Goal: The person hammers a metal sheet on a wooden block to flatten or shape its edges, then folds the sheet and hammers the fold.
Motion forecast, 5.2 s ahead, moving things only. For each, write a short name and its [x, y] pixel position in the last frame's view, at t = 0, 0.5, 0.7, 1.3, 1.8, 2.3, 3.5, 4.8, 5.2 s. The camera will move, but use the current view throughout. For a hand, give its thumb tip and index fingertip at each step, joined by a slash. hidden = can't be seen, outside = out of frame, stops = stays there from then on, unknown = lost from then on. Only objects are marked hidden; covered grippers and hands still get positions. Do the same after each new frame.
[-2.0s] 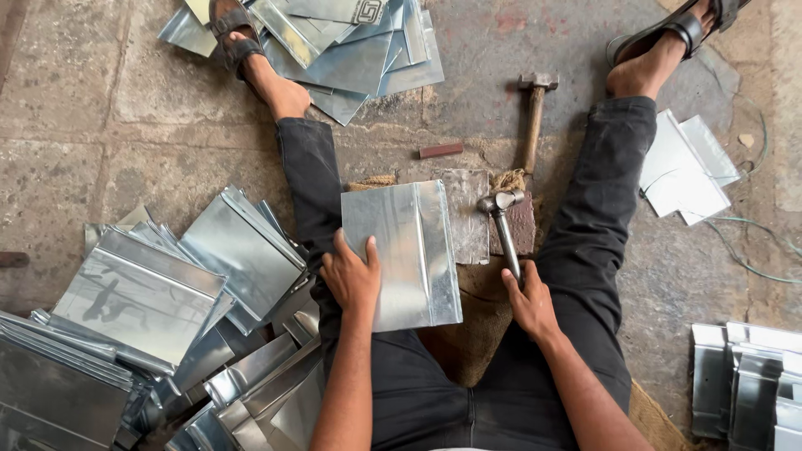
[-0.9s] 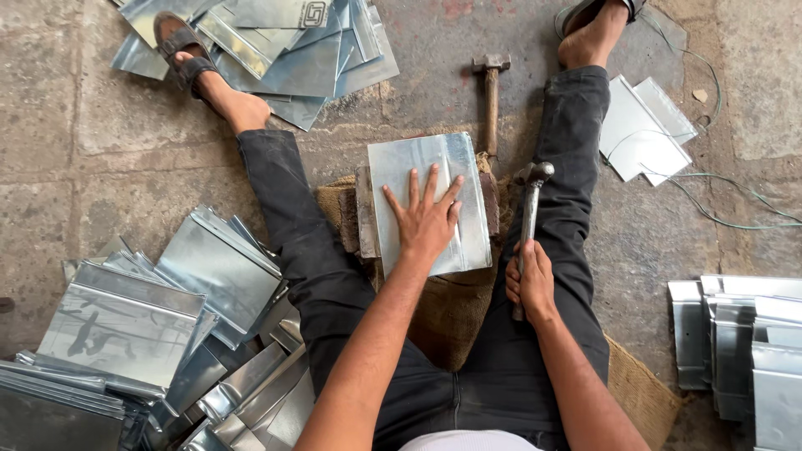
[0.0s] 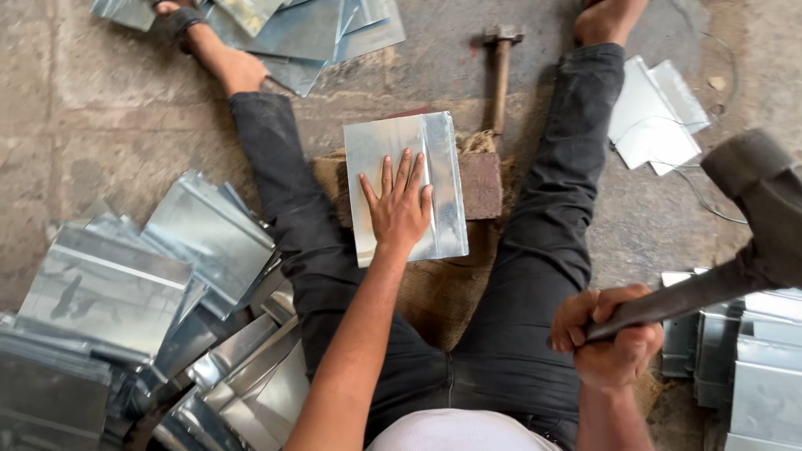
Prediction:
ball-peen hammer with metal handle: [702, 286] [660, 403] [669, 309] [497, 201] [514, 215] [572, 194] [489, 154] [457, 211] [604, 250]
galvanized metal sheet with creased edge: [406, 188] [401, 191] [403, 193] [405, 189] [407, 194] [411, 203] [416, 198] [402, 145] [405, 136]
left hand: [430, 185]/[421, 154] [416, 186]/[409, 158] [417, 189]/[411, 161] [420, 186]/[407, 157] [417, 190]/[407, 159] [420, 191]/[407, 157] [426, 182]/[410, 150] [401, 137]/[390, 109] [405, 141]/[394, 109]
right hand: [643, 334]/[600, 312] [650, 385]/[609, 375] [540, 283]/[535, 301] [519, 230]/[516, 254] [511, 238]/[512, 263] [577, 251]/[545, 256] [494, 175]/[494, 185] [488, 246]/[483, 255] [522, 259]/[512, 256]

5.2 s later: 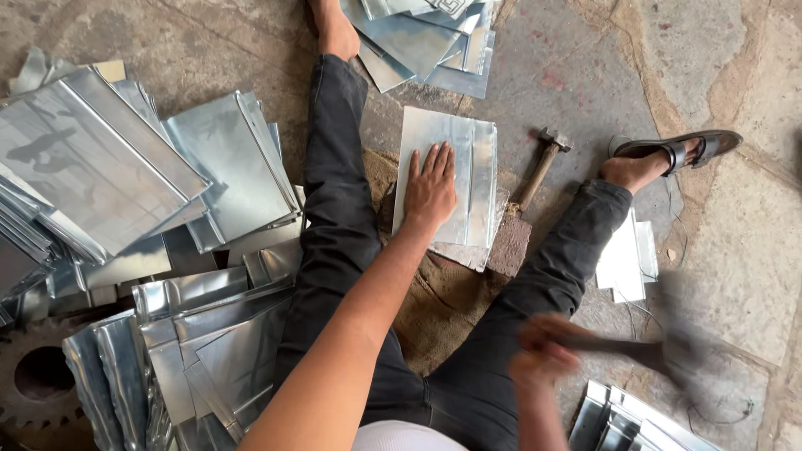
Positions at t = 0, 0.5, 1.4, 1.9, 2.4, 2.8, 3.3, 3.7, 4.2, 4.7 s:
ball-peen hammer with metal handle: [620, 348] [618, 325] [523, 303] [516, 304] [508, 303] [508, 307] [507, 291] [511, 272] [526, 287] [526, 287]
galvanized metal sheet with creased edge: [446, 178] [441, 181] [425, 242] [427, 241] [441, 247] [430, 260] [433, 287] [429, 318] [385, 307] [367, 305]
left hand: [445, 182]/[448, 150] [448, 181]/[445, 153] [434, 277]/[437, 235] [406, 286]/[433, 275] [410, 271]/[436, 262] [409, 293]/[423, 279] [395, 286]/[377, 286] [360, 281]/[343, 283] [325, 251]/[317, 262] [386, 237]/[360, 251]
right hand: [545, 330]/[529, 324] [559, 331]/[540, 331] [511, 320]/[503, 333] [502, 319]/[499, 332] [495, 319]/[491, 330] [493, 321]/[488, 332] [489, 316]/[494, 327] [499, 303]/[517, 309] [428, 258]/[438, 271] [382, 240]/[391, 257]

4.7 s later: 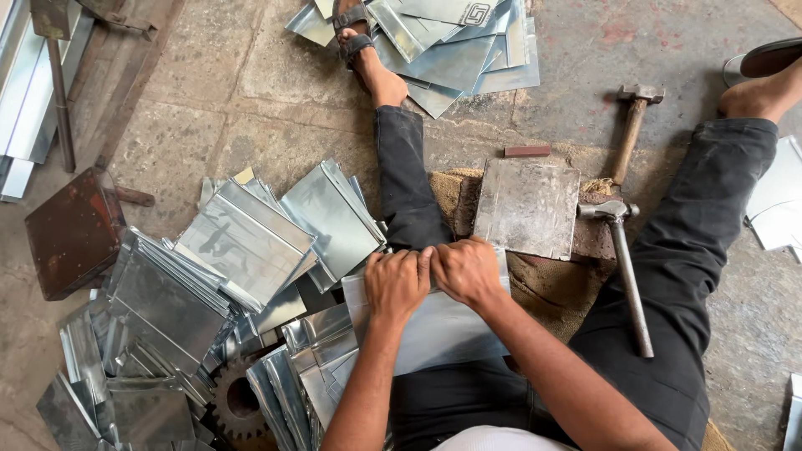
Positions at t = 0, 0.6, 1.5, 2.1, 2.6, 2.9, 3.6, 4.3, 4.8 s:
galvanized metal sheet with creased edge: [429, 311] [431, 311] [454, 312] [459, 342] [444, 392] [450, 373] [483, 308] [536, 278] [494, 277]
left hand: [429, 248]/[417, 264] [416, 258]/[413, 264] [370, 284]/[381, 290] [339, 305]/[373, 325] [338, 342]/[362, 346] [338, 311]/[366, 327] [397, 289]/[408, 285] [441, 269]/[418, 245] [451, 276]/[446, 267]
right hand: [431, 251]/[447, 264] [440, 271]/[445, 263] [535, 264]/[543, 246] [550, 376]/[527, 355] [517, 446]/[501, 408] [535, 411]/[510, 385] [594, 294]/[549, 292] [623, 304]/[599, 296] [565, 305]/[533, 306]

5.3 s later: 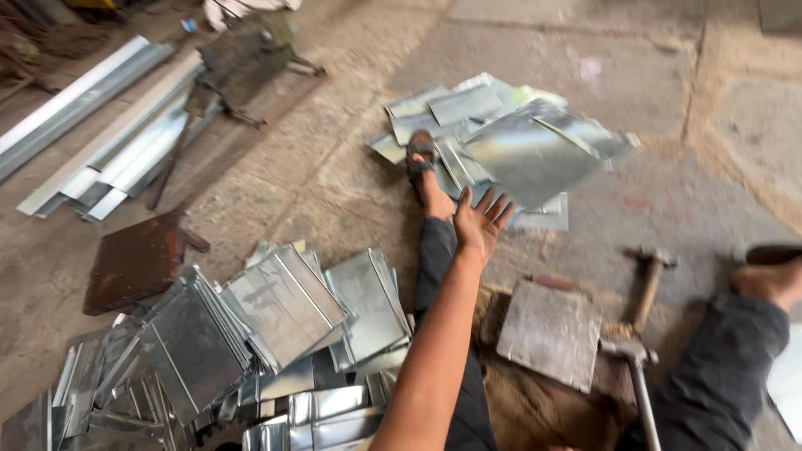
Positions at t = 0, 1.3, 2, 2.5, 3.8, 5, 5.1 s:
ball-peen hammer with metal handle: [640, 398] [640, 398] [640, 398] [640, 398] [615, 375] [568, 372] [568, 373]
galvanized metal sheet with folded edge: hidden [350, 431] [285, 348] [514, 303] [531, 276] [565, 260] [567, 264]
left hand: [472, 199]/[473, 193] [373, 406]/[365, 386] [256, 376]/[253, 381] [497, 328]/[488, 323] [496, 297]/[481, 301] [524, 259]/[510, 265] [529, 262]/[509, 262]

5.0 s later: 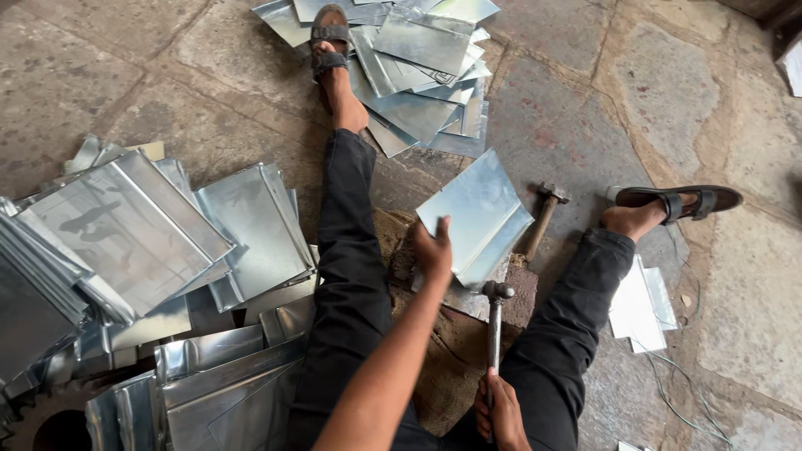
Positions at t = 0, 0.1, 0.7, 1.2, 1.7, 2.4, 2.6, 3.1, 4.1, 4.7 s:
ball-peen hammer with metal handle: [494, 341] [494, 341] [488, 346] [599, 421] [540, 310] [561, 319] outside [562, 329] outside [716, 358]
galvanized metal sheet with folded edge: [475, 218] [475, 222] [478, 214] [478, 208] [482, 209] [475, 215] [478, 222] [475, 228] [479, 232] [460, 239]
left hand: [437, 215]/[419, 219] [441, 218]/[418, 215] [444, 205]/[416, 208] [447, 203]/[420, 205] [449, 203]/[421, 202] [444, 206]/[416, 203] [436, 212]/[408, 207] [436, 217]/[408, 217] [438, 222]/[409, 220] [418, 234]/[392, 232]
right hand: [490, 366]/[482, 389] [492, 366]/[481, 385] [482, 368]/[476, 386] [628, 403]/[606, 400] [540, 371]/[534, 377] [555, 369]/[544, 376] [689, 433]/[672, 423] [561, 384]/[550, 394] outside [655, 413]/[629, 409]

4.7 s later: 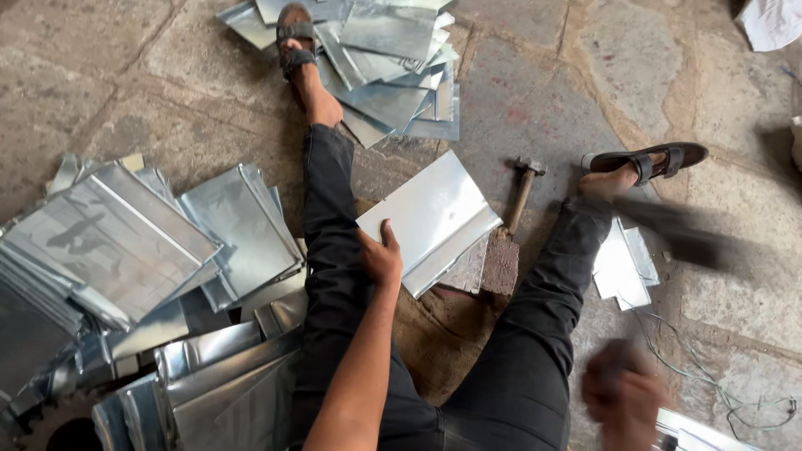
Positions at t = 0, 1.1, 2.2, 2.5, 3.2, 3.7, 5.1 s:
ball-peen hammer with metal handle: [652, 294] [543, 306] [726, 308] [717, 418] [740, 391] [741, 281] [733, 330]
galvanized metal sheet with folded edge: [430, 223] [425, 229] [416, 242] [418, 242] [405, 236] stops
left hand: [389, 221]/[364, 222] [382, 231]/[363, 235] [371, 234]/[356, 239] [371, 235]/[358, 243] [358, 231]/[342, 241] [359, 228]/[344, 239] [362, 224]/[347, 233]
right hand: [612, 357]/[591, 359] [527, 339]/[527, 334] [666, 369]/[637, 359] [618, 356]/[596, 352] [669, 383]/[623, 349] [692, 331]/[643, 326] [673, 360]/[624, 345]

